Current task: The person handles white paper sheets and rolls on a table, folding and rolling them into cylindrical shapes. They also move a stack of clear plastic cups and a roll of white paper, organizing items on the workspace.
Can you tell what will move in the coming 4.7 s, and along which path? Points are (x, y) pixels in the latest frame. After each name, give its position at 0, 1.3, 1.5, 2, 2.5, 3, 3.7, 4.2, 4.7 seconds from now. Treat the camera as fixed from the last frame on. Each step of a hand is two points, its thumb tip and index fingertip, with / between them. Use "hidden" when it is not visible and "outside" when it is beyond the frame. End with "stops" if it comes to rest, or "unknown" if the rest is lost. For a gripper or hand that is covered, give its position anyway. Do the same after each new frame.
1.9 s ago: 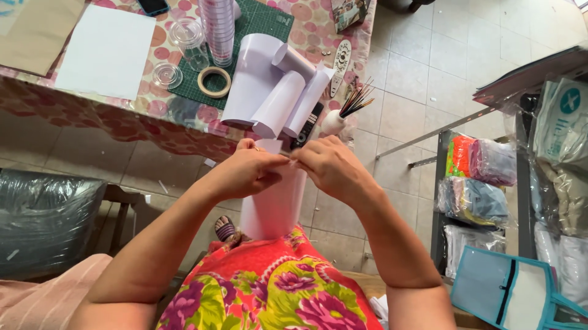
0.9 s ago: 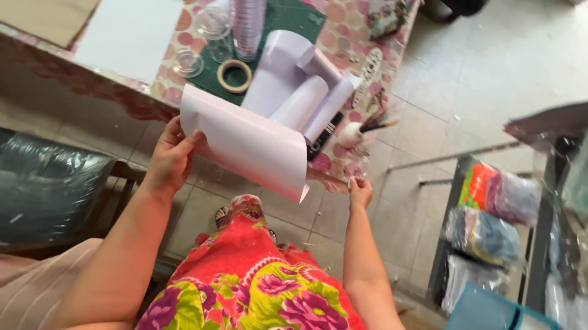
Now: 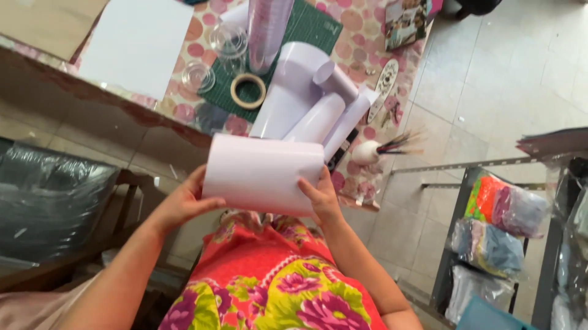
curled white paper sheets: (264, 174) (189, 143) (185, 141) (218, 145) (238, 149) (238, 149) (195, 172) (203, 171) (192, 165)
loosely rolled white sheet: (317, 119) (324, 115) (304, 125) (248, 154) (241, 151) hidden hidden hidden hidden
large curved white sheet: (288, 90) (288, 90) (288, 90) (288, 90) (288, 90) (288, 90) (289, 93) (237, 141) (217, 126)
left hand: (225, 205)/(222, 164) (158, 156)/(137, 138) (174, 156)/(117, 128) (194, 174)/(205, 156) (224, 169)/(222, 169) (209, 155)/(166, 117) (175, 177)/(167, 159) (191, 142)/(219, 154) (198, 135)/(182, 128)
right hand: (299, 179)/(309, 163) (359, 108)/(358, 86) (346, 107)/(353, 73) (279, 119)/(275, 103) (281, 116)/(291, 97) (273, 127)/(285, 106) (283, 136)/(274, 119) (254, 184)/(236, 168) (247, 200)/(235, 167)

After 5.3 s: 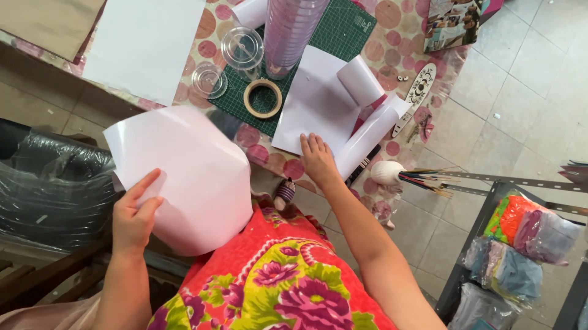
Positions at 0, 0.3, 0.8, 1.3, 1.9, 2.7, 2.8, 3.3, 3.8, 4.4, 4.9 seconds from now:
curled white paper sheets: (184, 182) (187, 180) (217, 170) (235, 168) (233, 155) (187, 160) (191, 159) (181, 156) (150, 156) (121, 110) outside
large curved white sheet: (184, 179) (187, 179) (215, 170) hidden hidden hidden hidden hidden hidden hidden hidden
flat white sheet: (315, 103) (326, 84) (277, 140) (233, 179) (242, 164) (202, 160) (206, 159) (182, 168) (97, 177) outside hidden
long curled white sheet with notch: (370, 136) (370, 136) (370, 136) (370, 136) (370, 136) (375, 130) (375, 128) (286, 189) (133, 239) outside outside
left hand: (161, 198)/(147, 168) (166, 200)/(162, 173) (198, 158)/(206, 150) (202, 152)/(198, 153) (206, 168)/(183, 133) (175, 183)/(172, 169) (178, 183)/(175, 171) (176, 191)/(177, 175) (143, 212)/(144, 192) (114, 166)/(125, 148) (29, 133)/(30, 114)
right hand: (301, 157)/(301, 134) (328, 140)/(330, 125) (287, 197)/(279, 182) (247, 240)/(232, 231) (278, 158)/(285, 148) (350, 151)/(344, 141) (350, 150)/(342, 143) (303, 191)/(287, 173) (184, 249)/(162, 223) (108, 241)/(43, 202) outside

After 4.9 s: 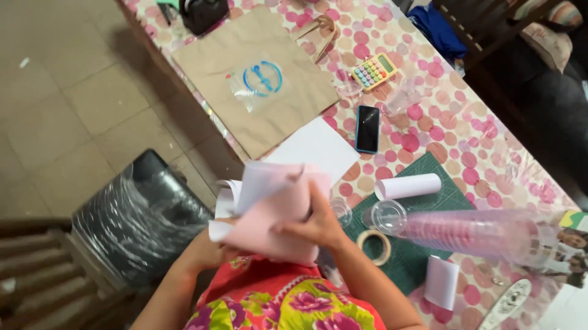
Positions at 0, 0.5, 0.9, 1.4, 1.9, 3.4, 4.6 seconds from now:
curled white paper sheets: (271, 188) (240, 104) (250, 100) (251, 98) (263, 97) (272, 99) (269, 100)
long curled white sheet with notch: (271, 218) (250, 96) (259, 91) (259, 85) (270, 86) (285, 86) (280, 89)
left hand: (246, 246)/(252, 230) (217, 103)/(211, 106) (229, 93)/(218, 98) (226, 93)/(217, 94) (236, 95)/(230, 94) (239, 84)/(229, 99) (241, 96)/(235, 98)
right hand: (277, 229)/(290, 177) (290, 111)/(301, 101) (298, 109)/(312, 109) (296, 105)/(313, 102) (307, 105)/(324, 102) (326, 106)/(341, 108) (321, 108)/(335, 110)

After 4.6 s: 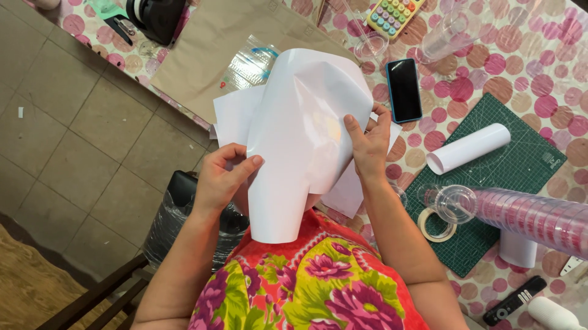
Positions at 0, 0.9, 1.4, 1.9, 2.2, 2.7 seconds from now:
curled white paper sheets: (289, 138) (289, 141) (289, 141) (291, 138) (284, 144) (281, 124)
long curled white sheet with notch: (303, 138) (301, 143) (300, 144) (302, 144) (290, 146) (284, 129)
left hand: (259, 158)/(253, 161) (243, 153)/(240, 158) (241, 152)/(238, 158) (237, 158)/(232, 162) (233, 149)/(232, 145) (257, 136)/(241, 106)
right hand: (352, 116)/(368, 108) (357, 121)/(366, 111) (357, 122)/(364, 111) (357, 129)/(369, 114) (347, 133)/(361, 116) (335, 121)/(351, 102)

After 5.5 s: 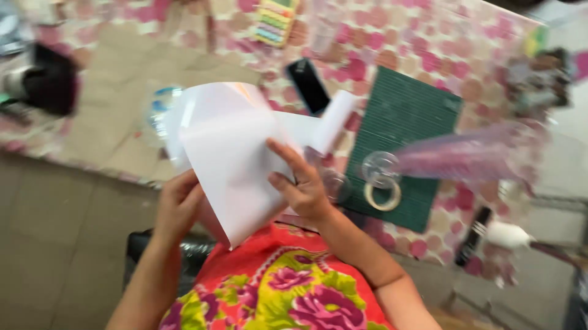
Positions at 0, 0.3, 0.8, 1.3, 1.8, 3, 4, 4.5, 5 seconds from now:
curled white paper sheets: (225, 138) (194, 153) (183, 156) (202, 160) (201, 165) (204, 172) (221, 185) (214, 186) (208, 185)
short curled white paper strip: (241, 179) (181, 193) (171, 189) (194, 196) (191, 197) (191, 201) (193, 180) (184, 185) (175, 183)
left hand: (202, 184)/(213, 172) (141, 178)/(171, 202) (153, 173)/(154, 187) (162, 179)/(171, 192) (158, 176)/(164, 193) (155, 175)/(165, 191) (195, 190)/(199, 192) (183, 186)/(188, 187) (176, 185)/(181, 186)
right hand: (277, 181)/(282, 146) (235, 203)/(230, 175) (245, 217)/(236, 191) (267, 220)/(261, 192) (266, 218)/(262, 185) (264, 220)/(256, 182) (251, 179)/(246, 154) (244, 196)/(241, 162) (247, 200)/(240, 163)

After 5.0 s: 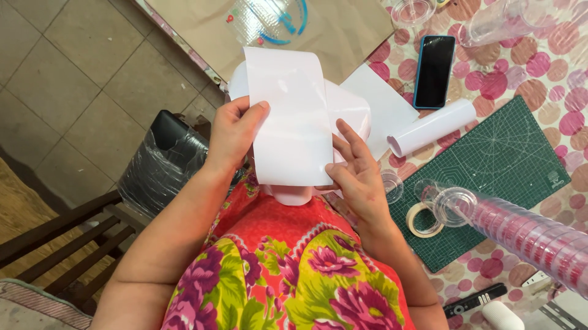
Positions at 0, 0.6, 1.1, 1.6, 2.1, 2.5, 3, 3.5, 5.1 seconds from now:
curled white paper sheets: (296, 126) (292, 114) (217, 30) outside outside outside outside outside outside
short curled white paper strip: (289, 117) (282, 111) (204, 39) outside outside outside outside outside outside
left hand: (262, 106)/(265, 109) (260, 101)/(259, 98) (194, 50)/(185, 28) outside outside outside outside outside outside
right hand: (331, 167)/(341, 124) (320, 162)/(327, 127) (268, 71)/(300, 33) outside outside outside outside outside outside

